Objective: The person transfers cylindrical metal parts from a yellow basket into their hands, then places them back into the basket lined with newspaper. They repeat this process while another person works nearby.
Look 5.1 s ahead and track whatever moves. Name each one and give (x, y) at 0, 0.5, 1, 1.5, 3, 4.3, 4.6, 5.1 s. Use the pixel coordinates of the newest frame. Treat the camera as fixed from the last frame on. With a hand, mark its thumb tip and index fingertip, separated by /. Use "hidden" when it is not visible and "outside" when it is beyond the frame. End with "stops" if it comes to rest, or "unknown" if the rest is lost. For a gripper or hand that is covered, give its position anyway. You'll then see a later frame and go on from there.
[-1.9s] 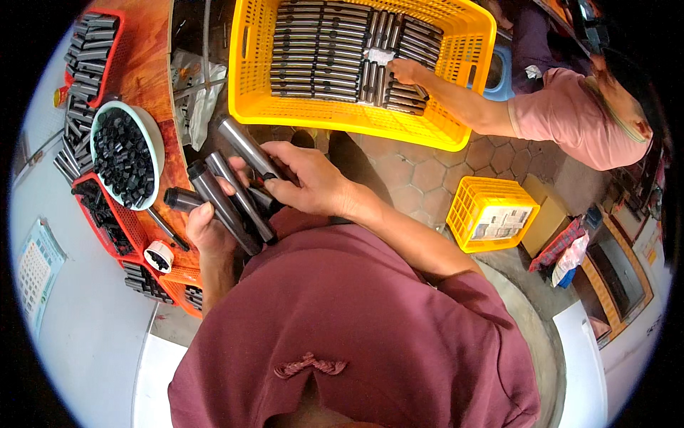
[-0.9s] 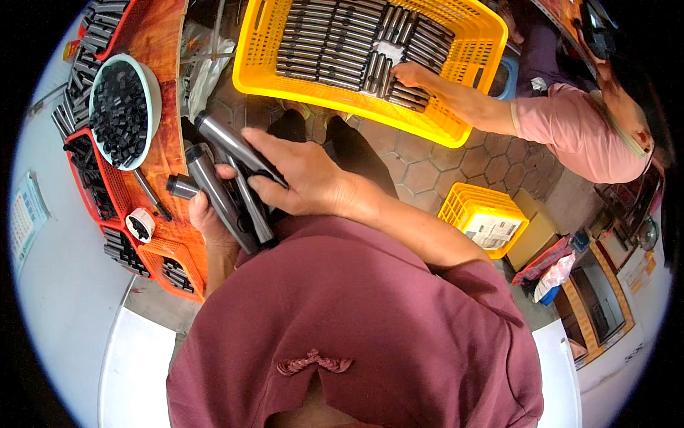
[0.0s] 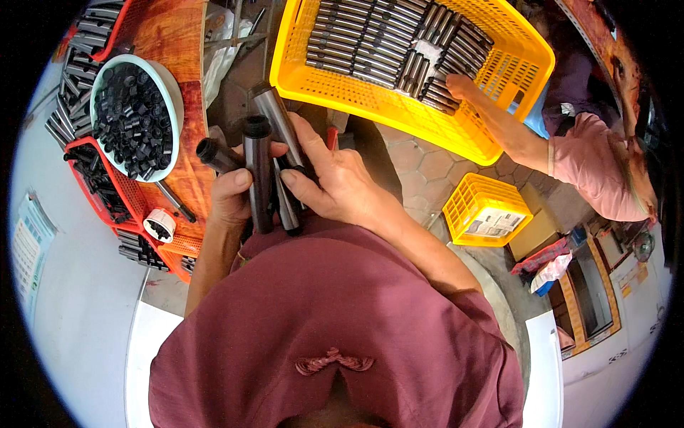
bunch of metal tubes with black ends: (256, 173) (252, 159) (259, 137) (259, 125) (260, 119) stops
metal tube with black button: (282, 131) (280, 137) (280, 117) (280, 110) stops
left hand: (240, 176)/(279, 148) (235, 162)/(277, 137) (245, 146)/(277, 127) (244, 137)/(273, 124) (236, 131)/(266, 119) (241, 127)/(272, 114) stops
right hand: (290, 178)/(303, 115) (359, 119)/(360, 104) (389, 57)/(397, 49) (415, 51)/(417, 44) (403, 47)/(418, 43) (394, 66)/(398, 65) (396, 85)/(400, 83) (418, 97)/(417, 95)

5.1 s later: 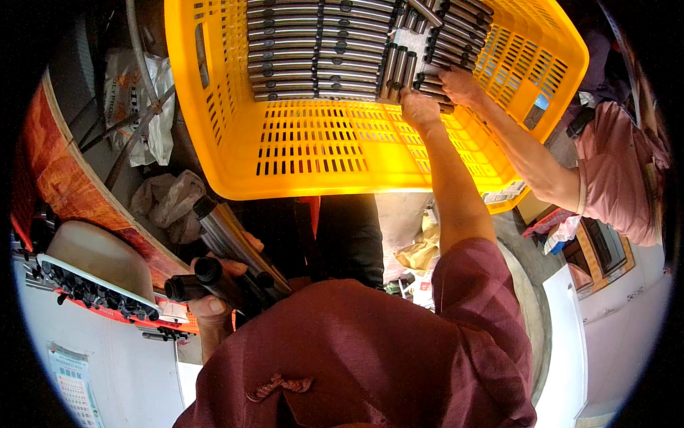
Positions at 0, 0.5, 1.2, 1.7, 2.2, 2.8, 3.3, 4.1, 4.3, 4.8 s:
bunch of metal tubes with black ends: (227, 279) (232, 279) (243, 287) (255, 299) (289, 297) (299, 284) (289, 279) (285, 282) (279, 283) (266, 279)
metal tube with black button: (240, 246) (246, 246) (258, 254) (269, 266) (300, 267) (309, 251) (302, 247) (298, 249) (293, 250) (277, 246)
left hand: (215, 311)/(234, 266) (219, 311)/(239, 265) (237, 324)/(264, 272) (248, 336)/(275, 282) (279, 336)/(302, 282) (297, 320)/(315, 269) (286, 318)/(303, 269) (285, 321)/(299, 271) (280, 322)/(297, 270) (260, 314)/(283, 264)
right hand: (408, 101)/(405, 97) (401, 103)/(400, 98) (382, 108)/(382, 103) (351, 112)/(354, 104) (395, 114)/(397, 107) (408, 101)/(413, 87) (413, 110)/(414, 104) (399, 111)/(400, 104) (372, 85)/(373, 74) (368, 63)/(384, 51)

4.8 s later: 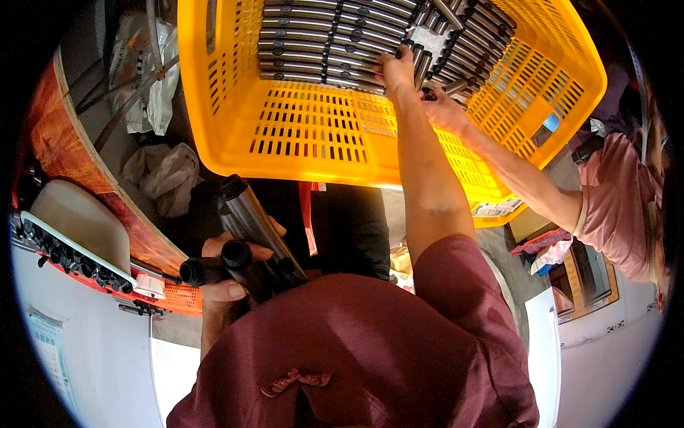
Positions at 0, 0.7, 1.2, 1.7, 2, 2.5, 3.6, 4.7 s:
bunch of metal tubes with black ends: (245, 263) (239, 259) (250, 250) (240, 253) (231, 266) (208, 294) (148, 361) (241, 373)
metal tube with black button: (261, 229) (256, 225) (268, 217) (258, 215) (247, 226) (220, 257) (127, 340) (218, 364)
left hand: (233, 300)/(264, 250) (229, 298)/(261, 248) (237, 289)/(267, 241) (229, 295)/(258, 244) (227, 306)/(256, 251) (210, 344)/(237, 281) (162, 387)/(163, 349) (254, 397)/(255, 357)
right hand: (381, 56)/(400, 47) (457, 82)/(452, 74) (453, 101)/(458, 90) (454, 78)/(456, 78) (337, 97)/(349, 67) (251, 162)/(268, 140) (287, 171)/(282, 127) (336, 166)/(323, 133)

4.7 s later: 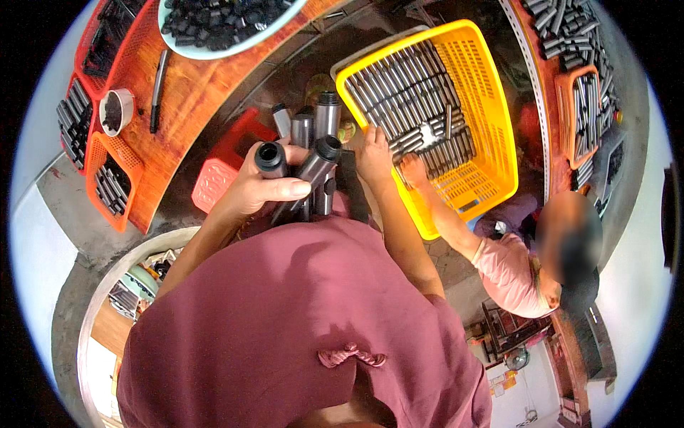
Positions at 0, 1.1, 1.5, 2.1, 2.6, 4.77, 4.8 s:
bunch of metal tubes with black ends: (302, 164) (138, 178) (142, 169) (142, 166) (137, 160) (146, 154) (146, 154)
metal tube with black button: (327, 126) (161, 152) (167, 148) (166, 142) (162, 140) (171, 134) (171, 134)
left hand: (301, 189)/(320, 165) (121, 188)/(165, 150) (127, 184)/(172, 150) (128, 181)/(171, 145) (124, 175)/(167, 139) (132, 167)/(175, 134) (132, 167)/(175, 134)
right hand: (363, 146)/(375, 125) (350, 204)/(356, 203) (332, 216)/(335, 217) (336, 200)/(340, 200) (331, 199)/(334, 198) (322, 201)/(328, 200) (322, 200)/(328, 200)

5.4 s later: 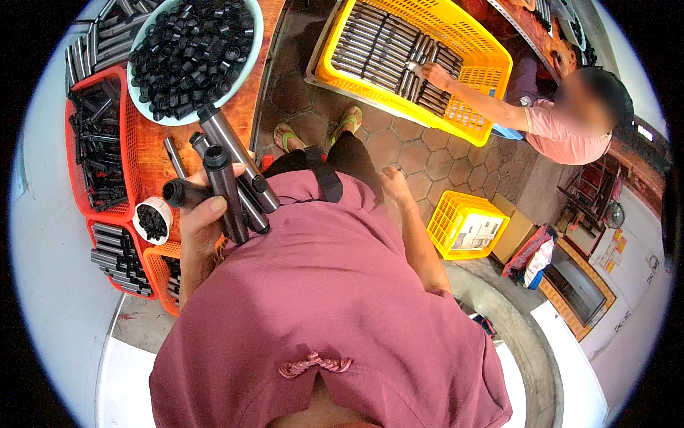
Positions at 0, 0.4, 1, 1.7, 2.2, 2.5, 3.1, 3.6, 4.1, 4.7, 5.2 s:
bunch of metal tubes with black ends: (223, 190) (226, 190) (226, 187) (229, 185) (231, 181) (233, 180) (233, 184) (229, 187) (228, 187) (228, 181) (227, 180)
metal tube with black button: (238, 158) (241, 157) (242, 155) (246, 154) (249, 150) (250, 149) (250, 152) (245, 157) (243, 158) (246, 152) (246, 149)
left hand: (218, 204)/(241, 165) (219, 203)/(242, 161) (222, 201)/(244, 159) (223, 198)/(246, 159) (226, 193)/(250, 155) (228, 194)/(251, 153) (229, 196)/(251, 158) (224, 200)/(246, 162) (223, 198)/(243, 160) (220, 193)/(243, 155) (222, 190)/(242, 153)

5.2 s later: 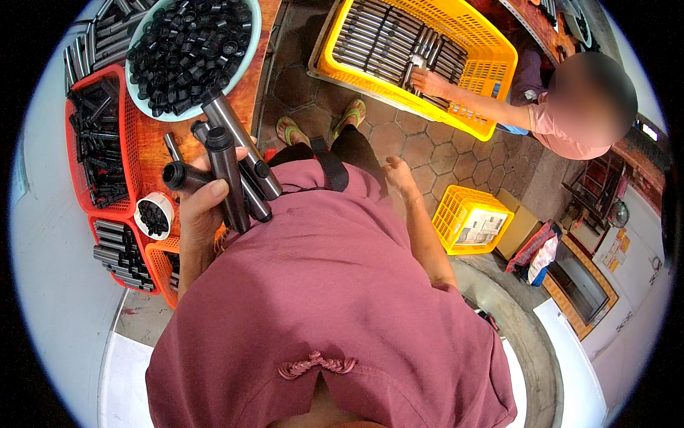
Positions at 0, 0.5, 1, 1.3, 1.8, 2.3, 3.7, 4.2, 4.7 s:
bunch of metal tubes with black ends: (223, 175) (220, 176) (247, 153) (321, 112) (385, 82) (353, 99) (333, 107) (329, 108) (275, 131)
metal tube with black button: (242, 144) (237, 145) (270, 122) (340, 80) (439, 74) (419, 94) (421, 100) (423, 80) (424, 79)
left hand: (217, 187)/(239, 148) (213, 185)/(236, 147) (242, 163)/(268, 126) (324, 112)/(330, 95) (393, 74)/(385, 74) (357, 96)/(352, 100) (342, 112)/(337, 112) (334, 122)/(337, 112) (272, 164)/(287, 123)
right hand: (384, 166)/(387, 161) (383, 164)/(385, 160) (381, 127)/(377, 129) (354, 115)/(350, 112) (434, 93)/(429, 96) (414, 103)/(419, 112) (416, 109)/(417, 110) (422, 100)/(426, 104) (426, 116)/(427, 118)

